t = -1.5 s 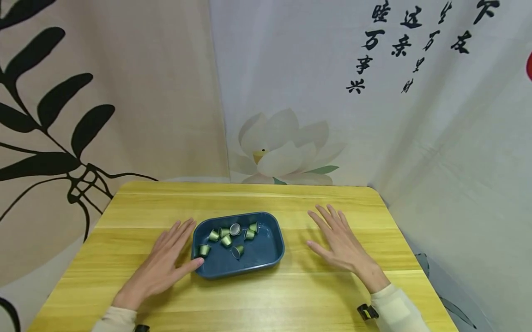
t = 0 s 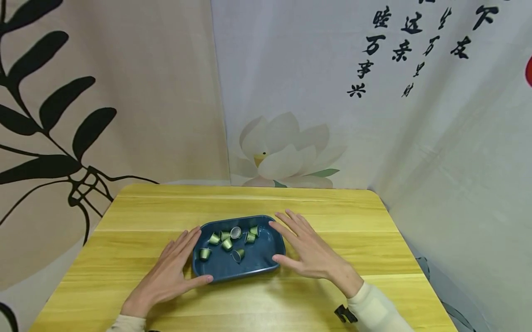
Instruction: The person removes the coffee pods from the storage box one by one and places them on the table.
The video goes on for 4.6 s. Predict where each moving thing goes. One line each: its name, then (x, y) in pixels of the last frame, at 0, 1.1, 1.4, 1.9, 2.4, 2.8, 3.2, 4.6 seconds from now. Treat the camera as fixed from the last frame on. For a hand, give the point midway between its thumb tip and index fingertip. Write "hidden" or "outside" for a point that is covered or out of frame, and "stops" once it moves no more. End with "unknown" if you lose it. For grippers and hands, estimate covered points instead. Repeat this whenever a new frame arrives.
green coffee pod: (239, 255) (239, 255) (239, 255) (239, 255) (238, 256) (239, 257) (240, 258) (276, 235)
right hand: (266, 239) (237, 245) (235, 250) (231, 255) (230, 256) (230, 258) (231, 258) (269, 238)

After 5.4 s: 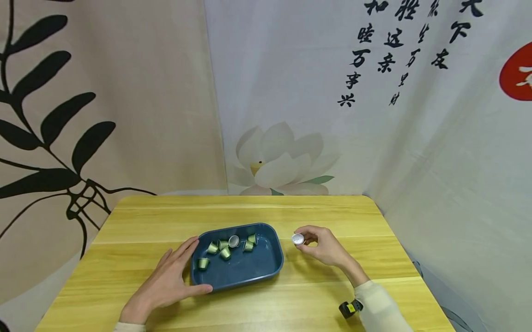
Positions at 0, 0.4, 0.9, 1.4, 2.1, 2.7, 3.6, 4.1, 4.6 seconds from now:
right hand: (290, 241) (288, 243) (285, 245) (284, 244) (284, 244) (284, 243) (283, 239) (285, 237) (284, 232)

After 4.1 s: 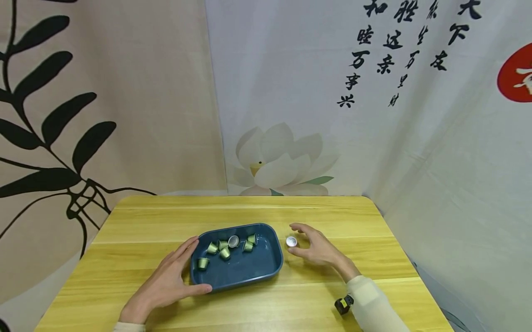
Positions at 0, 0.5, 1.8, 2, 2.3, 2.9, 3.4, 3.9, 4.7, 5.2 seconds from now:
green coffee pod: (248, 246) (248, 246) (248, 246) (248, 246) (248, 246) (248, 246) (247, 249) (247, 254) (251, 259) (252, 260)
right hand: (284, 237) (283, 233) (248, 240) (244, 242) (242, 244) (240, 249) (237, 252) (237, 255) (242, 262) (243, 262)

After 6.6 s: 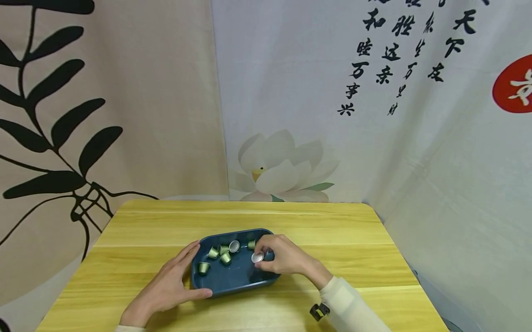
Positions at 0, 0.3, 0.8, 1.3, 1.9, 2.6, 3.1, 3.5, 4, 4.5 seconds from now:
green coffee pod: (258, 257) (263, 254) (272, 248) (284, 244) (299, 243) (307, 245) stops
right hand: (251, 261) (255, 257) (265, 250) (276, 245) (291, 243) (298, 244) stops

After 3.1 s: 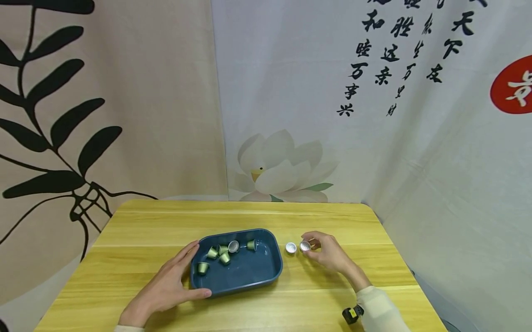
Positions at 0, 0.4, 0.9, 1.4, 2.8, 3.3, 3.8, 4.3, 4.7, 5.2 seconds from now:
right hand: (298, 245) (297, 246) (297, 246) (297, 247) (294, 246) (293, 240) (283, 236) (269, 238) (258, 242) (250, 245)

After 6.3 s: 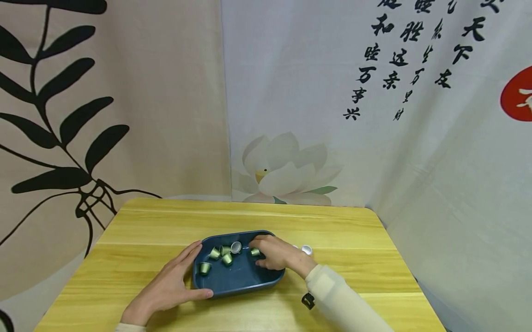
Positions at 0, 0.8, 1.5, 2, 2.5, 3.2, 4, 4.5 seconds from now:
green coffee pod: (255, 252) (258, 256) (254, 254) (254, 253) (254, 252) (261, 248) (276, 246) (289, 245)
right hand: (247, 254) (250, 256) (247, 256) (246, 254) (246, 254) (253, 250) (266, 249) (280, 246)

